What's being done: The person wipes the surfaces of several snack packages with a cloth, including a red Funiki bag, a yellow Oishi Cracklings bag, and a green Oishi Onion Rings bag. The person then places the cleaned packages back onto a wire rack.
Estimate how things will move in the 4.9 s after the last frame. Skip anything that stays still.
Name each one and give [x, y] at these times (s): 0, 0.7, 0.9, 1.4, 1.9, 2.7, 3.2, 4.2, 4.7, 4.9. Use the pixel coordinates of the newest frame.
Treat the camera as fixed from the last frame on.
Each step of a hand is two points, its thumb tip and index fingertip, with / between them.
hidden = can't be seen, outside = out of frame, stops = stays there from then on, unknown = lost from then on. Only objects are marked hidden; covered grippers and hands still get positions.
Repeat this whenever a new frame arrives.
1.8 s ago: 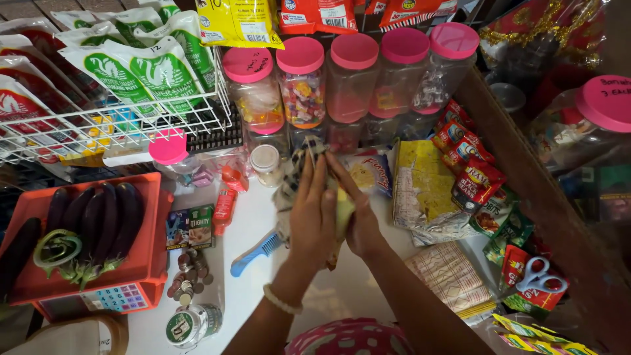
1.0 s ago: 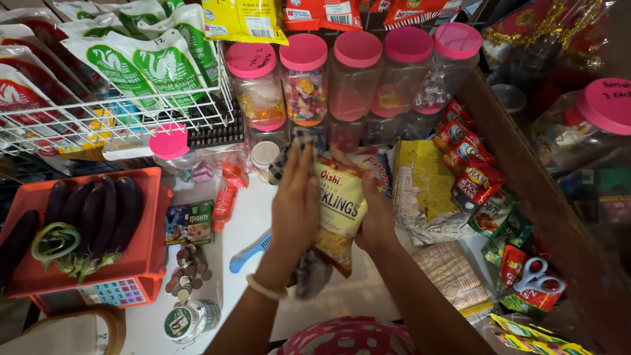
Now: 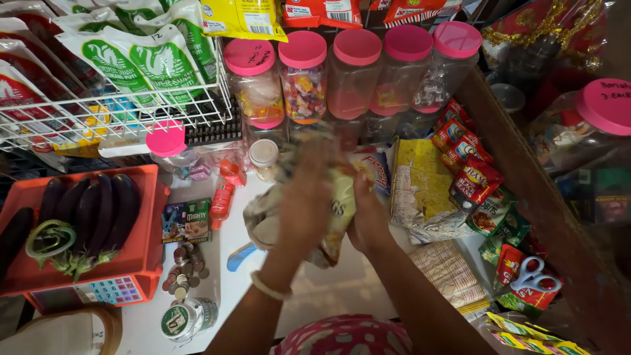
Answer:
yellow Oishi Cracklings bag: [339, 205] [308, 151] [301, 148] [304, 160] [311, 157] [344, 177] [317, 165] [306, 167] [337, 172] [343, 162]
checkered cloth: [276, 209] [283, 196] [292, 187] [290, 203] [288, 212] [305, 253] [287, 226] [290, 225] [314, 227] [295, 211]
left hand: [329, 179]/[322, 141] [339, 198]/[340, 172] [334, 195]/[338, 168] [342, 210]/[343, 174] [336, 207]/[328, 168] [320, 193]/[312, 164] [328, 209]/[332, 179] [341, 202]/[340, 161] [275, 166]/[278, 156] [265, 173]/[263, 153]
right hand: [365, 175]/[338, 165] [344, 163]/[334, 154] [362, 165]/[333, 156] [360, 172]/[329, 172] [369, 160]/[329, 138] [405, 145]/[368, 136] [350, 157]/[338, 138] [359, 166]/[344, 138] [398, 154]/[374, 144] [408, 153]/[381, 136]

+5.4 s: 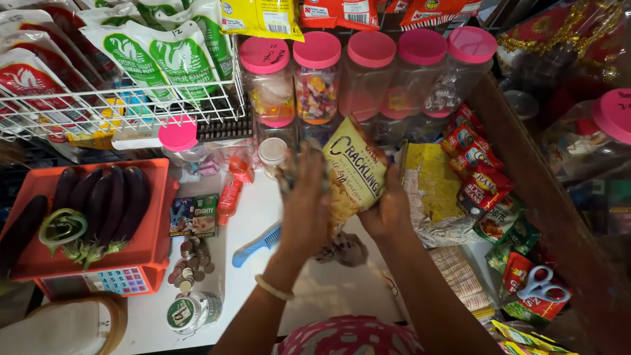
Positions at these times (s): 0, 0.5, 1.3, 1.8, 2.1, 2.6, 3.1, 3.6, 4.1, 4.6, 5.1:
yellow Oishi Cracklings bag: [352, 173] [358, 176] [297, 157] [345, 182] [341, 189] [317, 177] [333, 174] [328, 193] [328, 170] [327, 194] [329, 202]
checkered cloth: [325, 237] [281, 193] [286, 207] [305, 254] [301, 239] [290, 221] [290, 209] [290, 264] [326, 185] [320, 264] [324, 264]
left hand: [329, 193]/[318, 154] [256, 165]/[251, 144] [336, 181]/[339, 147] [297, 188]/[311, 181] [295, 169]/[303, 155] [349, 231]/[353, 197] [349, 229]/[351, 196] [307, 187]/[303, 162] [333, 209]/[332, 176] [305, 176]/[298, 147] [306, 182]/[301, 150]
right hand: [394, 165]/[367, 154] [414, 165]/[390, 154] [354, 174]/[331, 162] [405, 150]/[372, 148] [386, 167]/[365, 157] [361, 192]/[337, 185] [378, 171]/[351, 161] [374, 153]/[349, 153] [356, 165]/[347, 142] [354, 178]/[329, 166] [355, 182]/[328, 175]

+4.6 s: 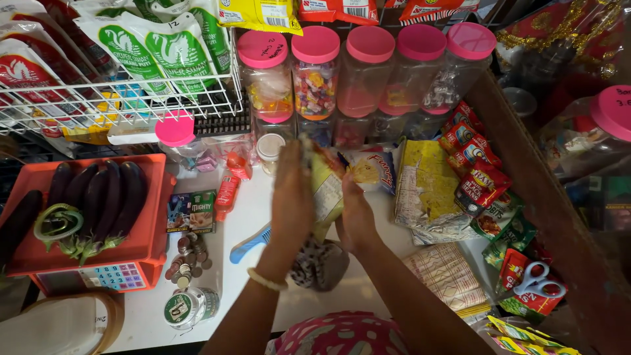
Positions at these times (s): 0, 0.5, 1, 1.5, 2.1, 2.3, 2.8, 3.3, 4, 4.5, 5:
yellow Oishi Cracklings bag: [325, 189] [327, 198] [330, 192] [351, 138] hidden hidden hidden hidden hidden hidden hidden
checkered cloth: [317, 258] [322, 259] [324, 257] [304, 251] stops
right hand: [352, 173]/[328, 161] [353, 177]/[326, 171] [380, 165]/[347, 161] [416, 112]/[380, 105] unknown

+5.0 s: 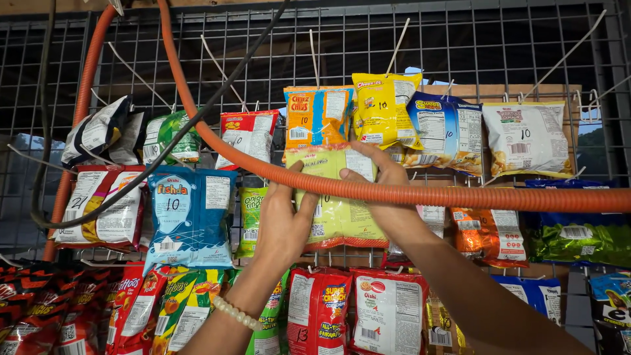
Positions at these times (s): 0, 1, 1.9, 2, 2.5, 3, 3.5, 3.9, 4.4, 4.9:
yellow Oishi Cracklings bag: [335, 195] [340, 219] [335, 224] [335, 224] [335, 224] [335, 224] hidden hidden hidden hidden
green Oishi Onion Rings bag: [251, 219] [280, 221] [270, 196] [265, 189] [243, 177] [347, 335] outside outside outside outside
left hand: [316, 189]/[296, 163] [282, 203]/[256, 186] [290, 210]/[243, 192] [284, 203]/[235, 188] [269, 209]/[208, 163] outside/[308, 292] outside outside outside outside
right hand: [340, 175]/[351, 144] [338, 219]/[348, 177] [304, 256]/[314, 198] [304, 260]/[315, 194] [290, 253]/[312, 192] [370, 299]/[344, 292] outside outside outside outside

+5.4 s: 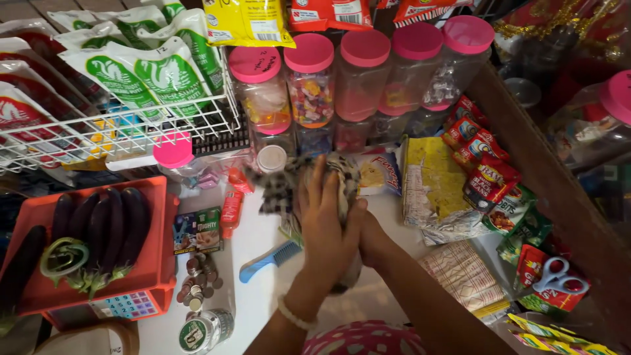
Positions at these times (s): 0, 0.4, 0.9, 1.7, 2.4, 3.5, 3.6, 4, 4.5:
checkered cloth: [308, 192] [317, 240] [308, 251] [326, 203] [335, 194] [312, 198] [314, 201] [312, 233] [323, 251]
green Oishi Onion Rings bag: [327, 177] [337, 191] [342, 210] [352, 183] [359, 161] hidden hidden [333, 207] [349, 193]
left hand: [351, 203]/[331, 176] [298, 199]/[290, 180] [324, 211]/[314, 185] [365, 228]/[349, 189] [368, 237]/[360, 202] [352, 218]/[333, 180] [356, 224]/[341, 188] [286, 180]/[283, 166] [330, 225]/[316, 189]
right hand: [344, 199]/[325, 197] [381, 176]/[350, 175] [370, 165]/[371, 154] [366, 178]/[336, 174] [393, 160]/[353, 152] [358, 183]/[326, 184] [366, 181]/[329, 183] [361, 179]/[323, 186] [390, 145]/[383, 139]

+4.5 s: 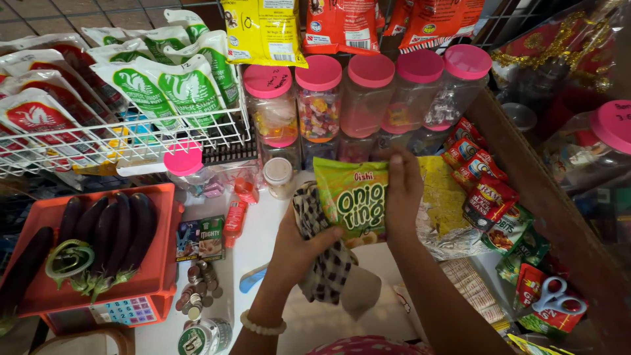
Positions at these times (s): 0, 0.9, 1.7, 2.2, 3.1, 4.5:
checkered cloth: [327, 258] [307, 207] [331, 250] [339, 222] [248, 267] [256, 292]
green Oishi Onion Rings bag: [355, 202] hidden [350, 202] [366, 184] [262, 257] [300, 241]
left hand: [336, 232]/[323, 197] [335, 225]/[321, 194] [321, 212]/[305, 185] [371, 276]/[370, 243] [262, 261]/[227, 237] [282, 288]/[258, 280]
right hand: [395, 159]/[388, 153] [347, 193]/[324, 185] [398, 169]/[365, 161] [413, 177]/[384, 163] [272, 234]/[250, 218] [301, 232]/[311, 195]

